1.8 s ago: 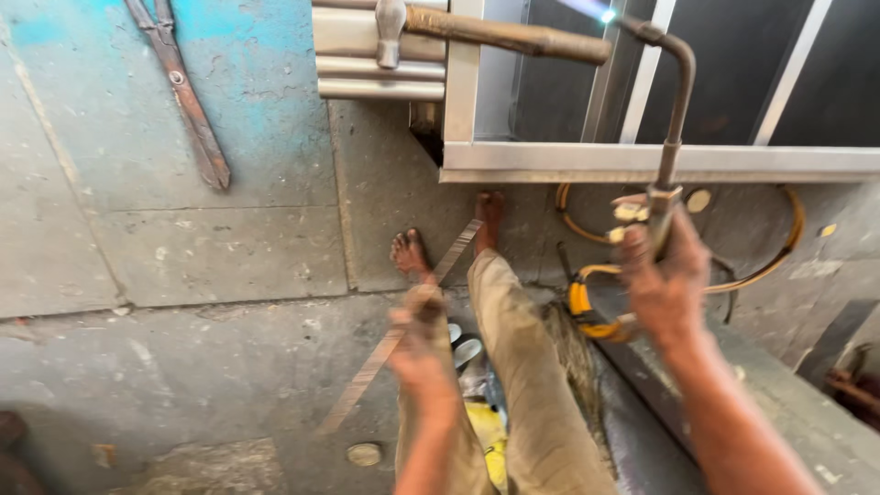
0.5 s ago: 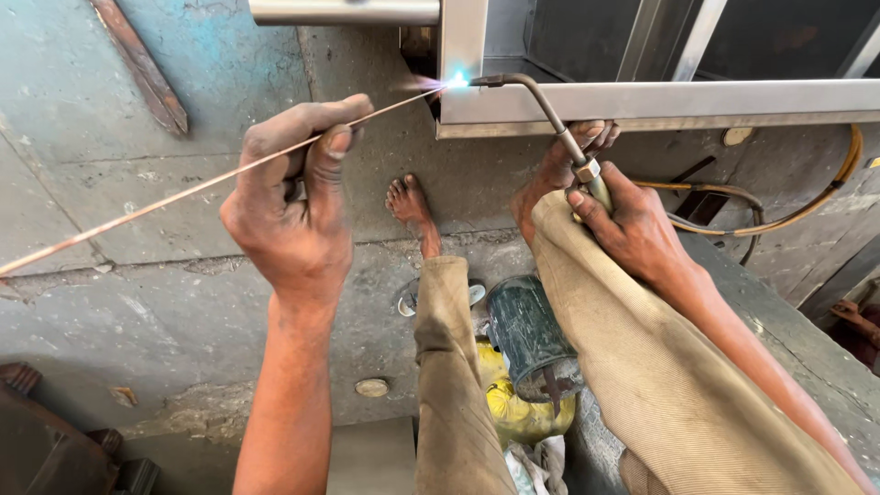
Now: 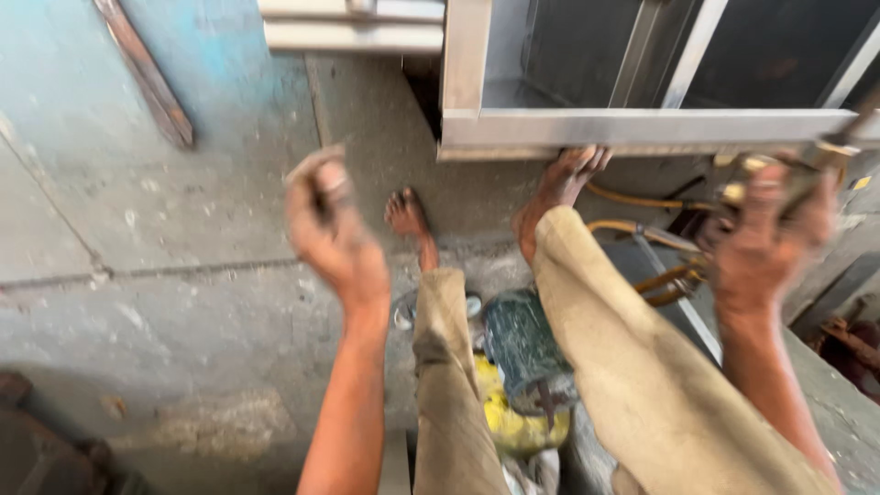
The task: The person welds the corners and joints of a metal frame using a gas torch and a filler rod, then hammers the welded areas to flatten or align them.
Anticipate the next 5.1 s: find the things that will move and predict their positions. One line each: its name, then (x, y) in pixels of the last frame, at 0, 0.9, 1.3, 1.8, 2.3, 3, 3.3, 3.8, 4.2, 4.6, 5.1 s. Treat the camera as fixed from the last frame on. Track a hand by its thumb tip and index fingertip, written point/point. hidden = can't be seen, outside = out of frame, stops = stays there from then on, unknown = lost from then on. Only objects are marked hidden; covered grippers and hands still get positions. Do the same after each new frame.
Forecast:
gas welding torch: (833, 151) (844, 187) (813, 182) (748, 174) (601, 197) (574, 195) stops
thin copper filler rod: (316, 165) (402, 200) (432, 213) (381, 147) (182, 114) (238, 205) (240, 205) (245, 214) (250, 212) stops
wooden-handled hammer: (362, 5) (346, 200) (404, 221) (337, 155) (275, 115) stops
left hand: (322, 159)/(340, 148) (364, 216)/(335, 218) (415, 228)/(401, 238) (344, 176)/(336, 188) (157, 112)/(193, 92) (364, 150)/(360, 144) (371, 152)/(367, 139) stops
right hand: (769, 169)/(761, 175) (803, 193)/(786, 201) (765, 198)/(756, 199) (704, 188)/(695, 189) (585, 224)/(590, 213) (563, 220)/(574, 213) stops

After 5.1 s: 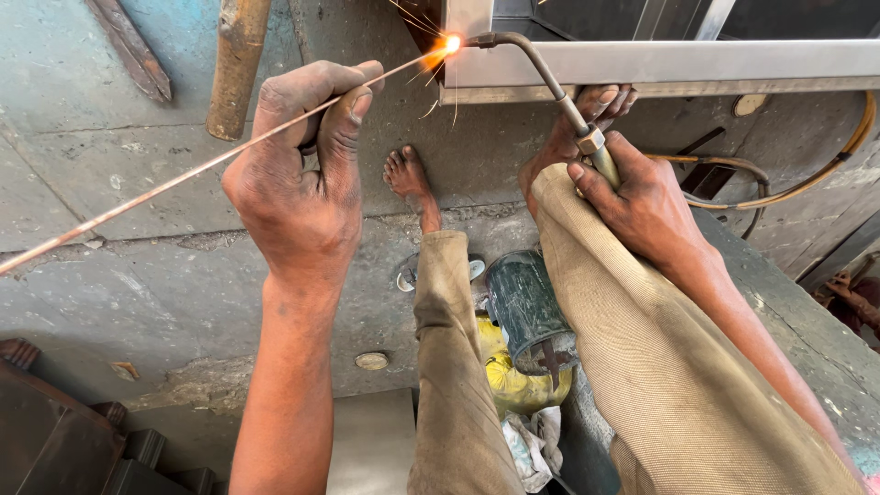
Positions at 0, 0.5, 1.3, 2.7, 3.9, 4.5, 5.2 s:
gas welding torch: (590, 140) (590, 140) (589, 140) outside (640, 92) (627, 102) (619, 105)
thin copper filler rod: (223, 157) (225, 153) (225, 152) (292, 207) (321, 208) (335, 203) (332, 200)
left hand: (366, 91)/(353, 78) (364, 94)/(350, 78) (364, 92)/(350, 74) (258, 227)/(242, 203) (390, 142)/(374, 128) stops
right hand: (574, 171)/(592, 170) (574, 170)/(592, 161) (573, 171)/(590, 159) outside (623, 130)/(644, 117) (608, 136)/(634, 128) (601, 140)/(626, 138)

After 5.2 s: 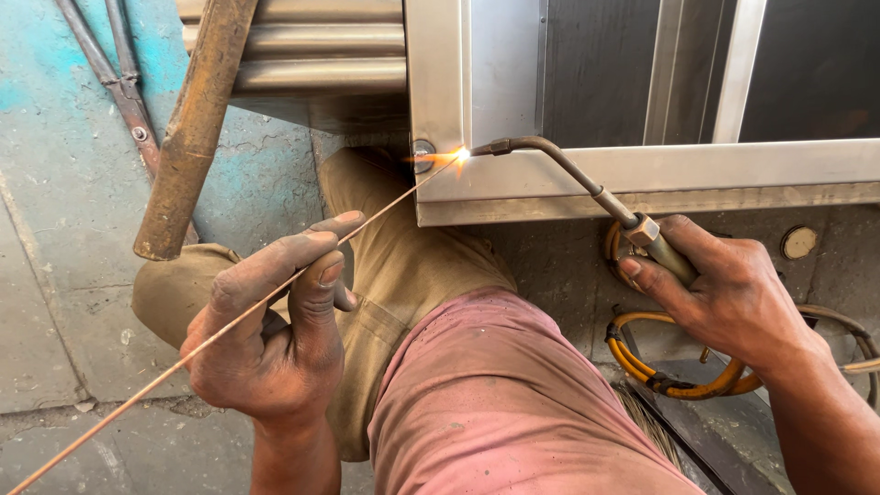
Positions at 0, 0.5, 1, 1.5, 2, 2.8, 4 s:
left hand: (331, 251)/(308, 233) (336, 252)/(313, 234) (333, 246)/(309, 230) (331, 242)/(308, 229) (330, 241)/(306, 229) (331, 237)/(310, 223) (331, 233)/(311, 222)

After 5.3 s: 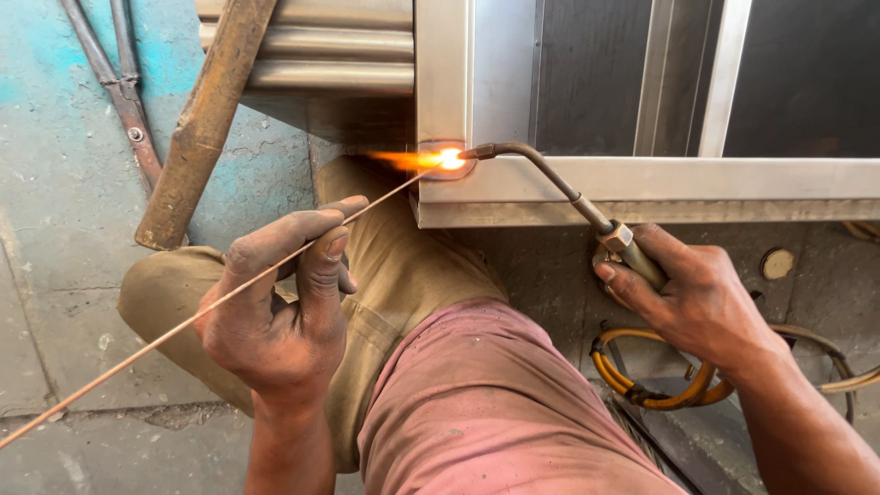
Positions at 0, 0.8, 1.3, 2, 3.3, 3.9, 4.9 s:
thin copper filler rod: (223, 301) (207, 302) (205, 300) (203, 299) (203, 297) (207, 294) (205, 278)
left hand: (337, 225)/(323, 222) (338, 220)/(323, 205) (339, 216)/(323, 201) (339, 215)/(323, 201) (341, 211)/(325, 198) (342, 212)/(322, 198) (240, 230)/(221, 215)

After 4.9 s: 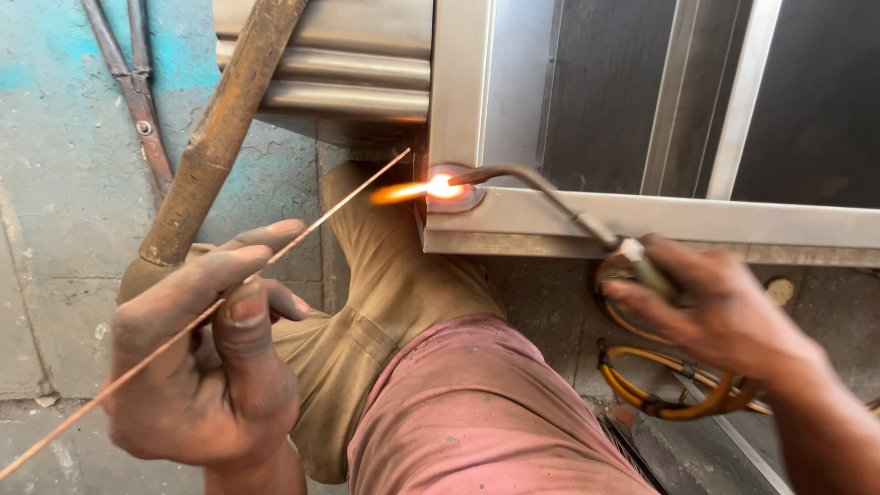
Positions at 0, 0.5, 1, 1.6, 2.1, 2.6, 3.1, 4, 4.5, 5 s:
gas welding torch: (626, 254) (687, 221) (674, 223) (668, 223) (666, 222) (670, 232) (668, 230) (688, 200) (727, 200) (700, 232)
thin copper filler rod: (209, 311) (349, 310) (369, 309) (370, 313) (360, 319) (349, 326) (350, 328) (228, 375) outside outside
left hand: (247, 265)/(229, 245) (386, 270)/(356, 252) (397, 270)/(379, 250) (399, 271)/(377, 253) (380, 285)/(361, 271) (393, 279)/(366, 265) (393, 280)/(366, 266) (193, 385)/(142, 370) outside outside
right hand: (615, 294)/(639, 286) (679, 266)/(687, 254) (668, 272)/(677, 257) (664, 271)/(670, 255) (669, 271)/(673, 257) (667, 281)/(667, 254) (673, 280)/(680, 262) (672, 242)/(678, 234) (703, 224)/(697, 223) (685, 256)/(696, 264)

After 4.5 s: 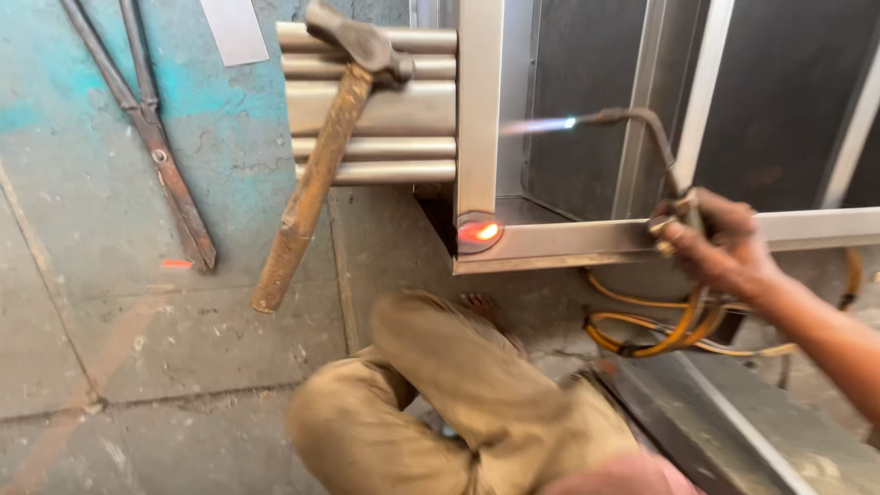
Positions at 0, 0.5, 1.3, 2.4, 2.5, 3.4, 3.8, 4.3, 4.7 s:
gas welding torch: (683, 206) (663, 232) (663, 270) (653, 271) (668, 278) outside outside outside outside
thin copper filler rod: (89, 378) outside outside outside outside (516, 401) (538, 409) (547, 417) (547, 423)
wooden-handled hammer: (327, 151) (327, 151) (327, 151) (327, 151) (327, 151) (365, 205) (672, 120) (598, 166) (595, 182)
left hand: (113, 492)/(117, 451) outside outside outside outside/(528, 478) (524, 474)/(515, 420) (549, 476)/(539, 428) outside/(536, 441) outside/(538, 446)
right hand: (665, 227)/(661, 223) (652, 253)/(661, 257) (657, 302)/(655, 288) (650, 301)/(655, 288) (650, 311)/(661, 293) (328, 209)/(351, 157) (667, 142)/(657, 96) (592, 182)/(560, 158) (615, 197)/(578, 175)

